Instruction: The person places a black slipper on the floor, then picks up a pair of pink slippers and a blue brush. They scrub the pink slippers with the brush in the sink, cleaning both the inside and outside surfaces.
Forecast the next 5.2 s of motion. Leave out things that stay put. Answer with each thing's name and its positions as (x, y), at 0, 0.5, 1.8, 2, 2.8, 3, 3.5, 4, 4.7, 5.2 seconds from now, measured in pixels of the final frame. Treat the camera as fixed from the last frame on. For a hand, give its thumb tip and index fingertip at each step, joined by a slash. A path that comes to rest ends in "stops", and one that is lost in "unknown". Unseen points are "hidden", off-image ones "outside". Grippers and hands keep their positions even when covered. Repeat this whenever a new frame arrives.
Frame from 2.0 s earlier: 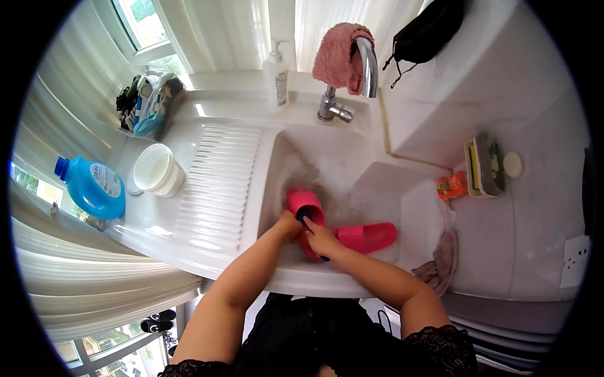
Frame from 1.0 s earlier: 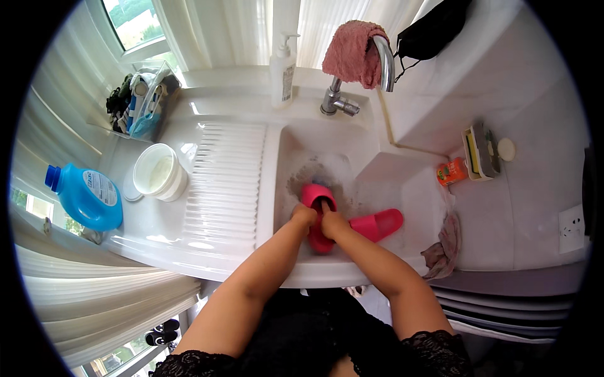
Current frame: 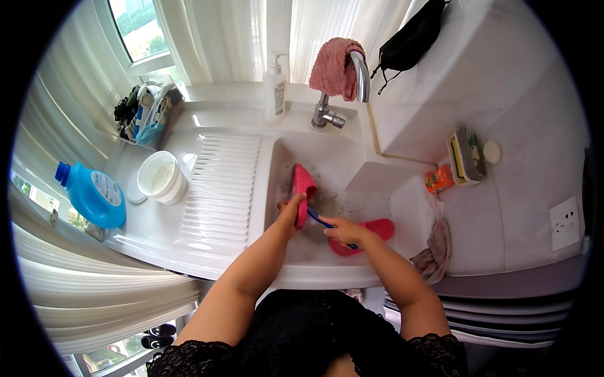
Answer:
pink slipper: (303, 192) (304, 209) (303, 214) (309, 211) (310, 209) (307, 211) (308, 209) (296, 210) (301, 203) (303, 208)
blue scrub brush: (319, 219) (318, 204) (325, 200) (297, 212) (300, 205) (327, 199) (301, 205) (303, 203) (298, 218) (323, 205)
left hand: (307, 195)/(292, 201) (308, 205)/(307, 212) (305, 242)/(284, 215) (303, 244)/(283, 215) (296, 245)/(286, 206) (296, 244)/(287, 205) (298, 242)/(284, 207) (301, 240)/(277, 209) (303, 234)/(278, 211) (305, 231)/(285, 210)
right hand: (324, 231)/(318, 217) (336, 223)/(332, 210) (326, 214)/(324, 205) (310, 224)/(306, 214) (313, 222)/(307, 211) (329, 214)/(326, 206) (315, 220)/(311, 209) (315, 220)/(310, 211) (312, 236)/(304, 225) (332, 225)/(326, 213)

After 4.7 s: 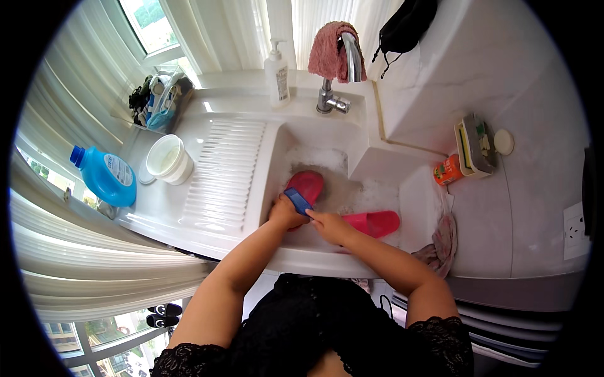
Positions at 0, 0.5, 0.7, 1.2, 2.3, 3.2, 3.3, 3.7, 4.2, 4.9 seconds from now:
pink slipper: (305, 188) (306, 193) (307, 190) (307, 189) (305, 173) (307, 177) (308, 175) (315, 177) (308, 185) (306, 186)
blue scrub brush: (300, 203) (326, 191) (313, 199) (306, 206) (321, 199) (325, 204) (317, 194) (311, 190) (351, 194) (327, 189)
left hand: (305, 220)/(282, 196) (307, 217)/(289, 194) (310, 216)/(288, 195) (291, 190)/(301, 192) (298, 183)/(307, 182) (303, 182)/(312, 181) (305, 186)/(314, 186) (305, 188)/(316, 186) (297, 189)/(305, 192) (297, 190)/(303, 193)
right hand: (313, 221)/(305, 210) (334, 211)/(329, 200) (328, 217)/(323, 204) (323, 228)/(317, 216) (334, 229)/(329, 213) (339, 232)/(336, 216) (327, 216)/(324, 201) (320, 215)/(318, 199) (354, 210)/(351, 200) (338, 218)/(332, 202)

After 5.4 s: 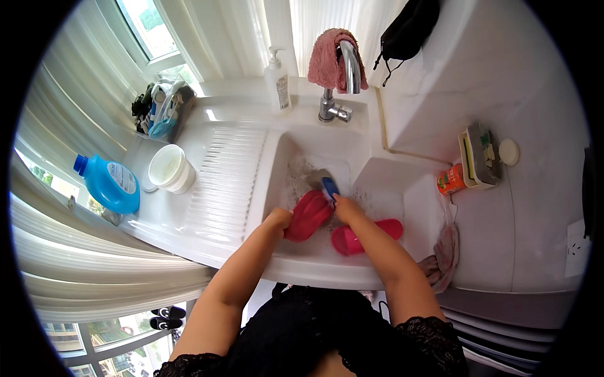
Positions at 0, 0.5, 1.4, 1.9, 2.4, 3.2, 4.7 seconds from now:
pink slipper: (309, 215) (300, 191) (307, 199) (315, 204) (312, 206) (306, 210) (313, 202)
blue scrub brush: (330, 189) (320, 185) (333, 186) (345, 190) (341, 191) (321, 194) (321, 199)
left hand: (294, 208)/(297, 213) (296, 211)/(289, 207) (297, 224)/(297, 221) (306, 225)/(292, 202) (297, 229)/(291, 223) (286, 223)/(283, 216) (297, 213)/(289, 204)
right hand: (334, 201)/(331, 192) (331, 212)/(326, 197) (342, 206)/(339, 195) (350, 213)/(347, 200) (348, 212)/(345, 200) (330, 218)/(326, 205) (336, 222)/(332, 207)

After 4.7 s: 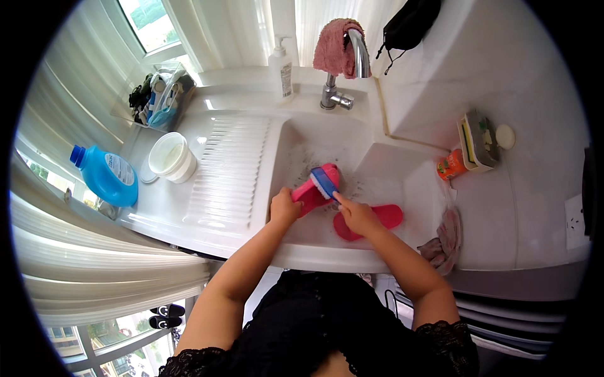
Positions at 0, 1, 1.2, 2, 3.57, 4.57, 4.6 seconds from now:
pink slipper: (315, 189) (313, 186) (310, 183) (316, 183) (319, 181) (310, 181) (308, 178)
blue scrub brush: (325, 185) (306, 197) (303, 199) (327, 176) (335, 163) (319, 182) (309, 187)
left hand: (299, 200)/(291, 192) (300, 200)/(302, 200) (300, 198)/(303, 198) (307, 208)/(305, 193) stops
right hand: (340, 208)/(335, 192) (320, 221)/(315, 207) (316, 224)/(311, 209) (323, 188)/(327, 179) (327, 186)/(333, 173) (322, 211)/(321, 196) (317, 217)/(316, 202)

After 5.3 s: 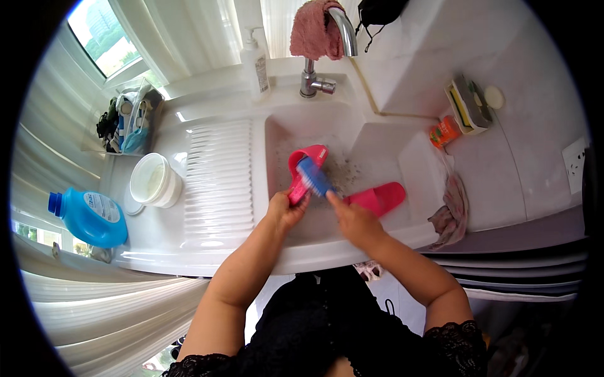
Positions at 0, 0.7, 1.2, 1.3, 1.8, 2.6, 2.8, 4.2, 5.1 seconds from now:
pink slipper: (304, 172) (315, 170) (303, 184) (308, 186) (311, 184) (313, 176) (313, 173) stops
blue scrub brush: (316, 178) (349, 145) (352, 183) (376, 171) (340, 175) (342, 150) (319, 167) (319, 175) (325, 164)
left hand: (294, 190)/(300, 186) (297, 186)/(303, 182) (295, 193)/(294, 187) (298, 196)/(298, 190) (301, 190)/(303, 192) (304, 183)/(306, 178) (304, 181)/(298, 171) (300, 188)/(292, 172) (306, 183)/(300, 171)
right hand: (340, 215)/(331, 193) (354, 179)/(350, 159) (365, 195)/(363, 186) (381, 187)/(381, 178) (353, 199)/(350, 182) (353, 183)/(349, 160) (340, 202)/(333, 183) (346, 214)/(335, 191) (332, 185)/(332, 166)

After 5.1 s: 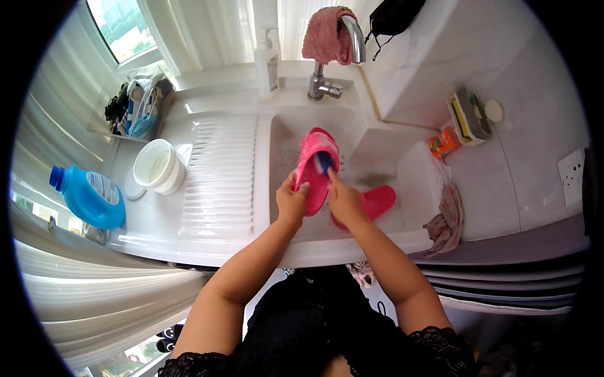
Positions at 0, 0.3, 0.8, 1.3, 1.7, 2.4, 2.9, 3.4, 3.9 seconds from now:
pink slipper: (315, 171) (314, 165) (307, 151) (303, 164) (302, 171) (309, 176) (306, 171) (285, 155) (314, 162)
blue scrub brush: (326, 165) (321, 159) (310, 157) (303, 169) (291, 143) (293, 149) (323, 178) (320, 187) (331, 167)
left hand: (306, 183)/(301, 170) (302, 181)/(296, 167) (295, 174)/(289, 158) (291, 172)/(305, 162) (284, 164)/(303, 161) (294, 163)/(308, 162) (287, 157)/(308, 152) (285, 154)/(286, 146) (318, 166)/(309, 156)
right hand: (331, 186)/(332, 168) (322, 180)/(325, 165) (308, 182)/(315, 161) (310, 199)/(308, 177) (313, 191)/(311, 173) (325, 201)/(320, 181) (335, 200)/(334, 178) (354, 217)/(352, 201) (340, 196)/(342, 176)

